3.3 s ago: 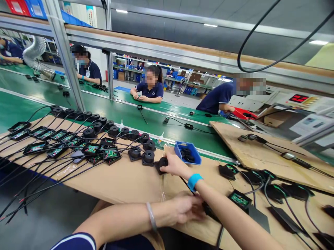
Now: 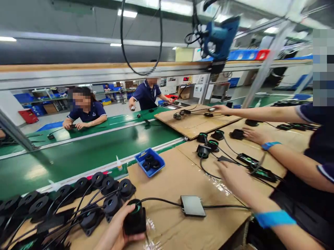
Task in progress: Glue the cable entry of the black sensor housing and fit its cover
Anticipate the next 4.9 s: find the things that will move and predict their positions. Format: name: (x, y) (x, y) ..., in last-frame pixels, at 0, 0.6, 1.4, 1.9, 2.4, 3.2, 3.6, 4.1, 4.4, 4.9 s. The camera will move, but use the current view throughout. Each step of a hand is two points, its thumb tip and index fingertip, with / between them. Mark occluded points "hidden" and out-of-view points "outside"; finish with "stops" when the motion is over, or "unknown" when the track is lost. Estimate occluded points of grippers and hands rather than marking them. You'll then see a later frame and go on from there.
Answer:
black sensor housing with cable and driver box: (135, 217) outside (135, 225) (136, 231) (131, 225) (143, 239) (147, 241) (148, 240) (148, 239) (145, 236)
small white glue bottle: (119, 165) (119, 165) (132, 161) (159, 193) (153, 189) (157, 208) (155, 213) (151, 219) (157, 208) (165, 195)
left hand: (136, 201)/(137, 203) (127, 232)/(135, 245) (132, 230)/(130, 208) (138, 235)/(132, 208) (132, 222)/(127, 206) (138, 239)/(133, 212) (135, 240)/(133, 213) (134, 240)/(133, 213) (134, 240)/(132, 212) (139, 240)/(132, 212)
right hand: (214, 171)/(210, 169) (161, 198)/(160, 193) (126, 163)/(124, 157) (156, 190)/(155, 189) (151, 179)/(146, 182) (145, 211)/(145, 203) (144, 219)/(141, 207) (140, 223)/(136, 210) unknown

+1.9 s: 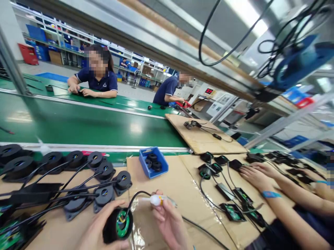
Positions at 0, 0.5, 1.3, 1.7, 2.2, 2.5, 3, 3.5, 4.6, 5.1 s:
black sensor housing with cable and driver box: (118, 225) (117, 218) (119, 229) (121, 232) (122, 232) (122, 231) (122, 228) (119, 227) (119, 231) (121, 228)
small white glue bottle: (159, 201) (155, 195) (157, 220) (152, 224) (148, 231) (156, 221) (166, 207) (186, 171) (166, 216) (156, 230)
left hand: (128, 241)/(125, 205) (126, 226)/(121, 202) (127, 246)/(128, 213) (123, 245)/(128, 214) (122, 244)/(128, 214) (122, 244)/(128, 214) (129, 247)/(127, 213) (127, 235)/(124, 212) (124, 239)/(127, 214) (123, 237)/(127, 211)
right hand: (163, 200)/(158, 196) (161, 187)/(152, 186) (152, 225)/(151, 214) (146, 232)/(146, 217) (141, 237)/(141, 221) unknown

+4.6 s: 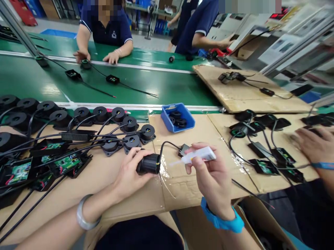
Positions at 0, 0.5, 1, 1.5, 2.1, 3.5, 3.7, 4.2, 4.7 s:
black sensor housing with cable and driver box: (149, 165) (149, 164) (150, 164) (149, 163) (149, 164) (148, 164) (150, 164) (153, 171) (153, 170)
small white glue bottle: (197, 156) (185, 165) (181, 163) (182, 163) (182, 165) (192, 166) (205, 161) (175, 173) (175, 173)
left hand: (152, 171)/(153, 155) (151, 170)/(154, 153) (152, 170)/(154, 153) (151, 170)/(153, 152) (152, 170)/(153, 153) (151, 171)/(153, 155) (160, 178)/(151, 158) (163, 187)/(152, 167) (163, 188)/(152, 168)
right hand: (194, 155)/(194, 148) (172, 169)/(177, 156) (169, 167)/(173, 156) (170, 166)/(174, 158) (170, 166)/(174, 160) (183, 168)/(185, 161) (196, 164)/(202, 155) (167, 175)/(170, 166) (167, 175)/(169, 168)

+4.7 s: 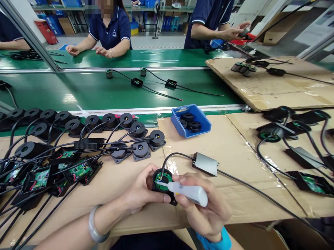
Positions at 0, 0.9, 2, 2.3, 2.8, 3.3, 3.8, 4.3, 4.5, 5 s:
black sensor housing with cable and driver box: (163, 183) (157, 177) (152, 176) (154, 174) (154, 171) (154, 177) (153, 174) (156, 175) (156, 173) (157, 171)
small white glue bottle: (188, 192) (203, 129) (149, 113) stops
round black plastic cover: hidden hidden hidden hidden (185, 121) (152, 173) (127, 180) (152, 170) (154, 168) (155, 169)
left hand: (175, 205)/(161, 179) (166, 188)/(160, 170) (155, 185)/(157, 166) (154, 183)/(158, 164) (154, 178)/(155, 158) (151, 172)/(154, 156) (132, 189)/(138, 177) (162, 180)/(157, 170) (164, 177)/(160, 170) (162, 178)/(161, 172)
right hand: (178, 192)/(181, 184) (194, 130)/(201, 125) (167, 165)/(164, 164) (170, 163)/(168, 165) (185, 116)/(186, 117) (170, 187)/(153, 179) (171, 168)/(168, 165) (173, 169)/(170, 170) (174, 169)/(170, 169) (175, 167)/(170, 167)

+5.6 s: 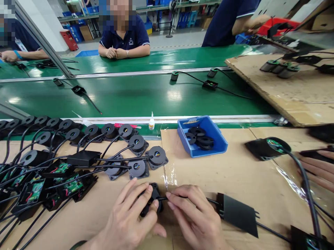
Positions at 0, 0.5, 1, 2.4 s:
left hand: (167, 228)/(155, 206) (145, 221)/(152, 207) (147, 209)/(150, 186) (145, 189)/(153, 190)

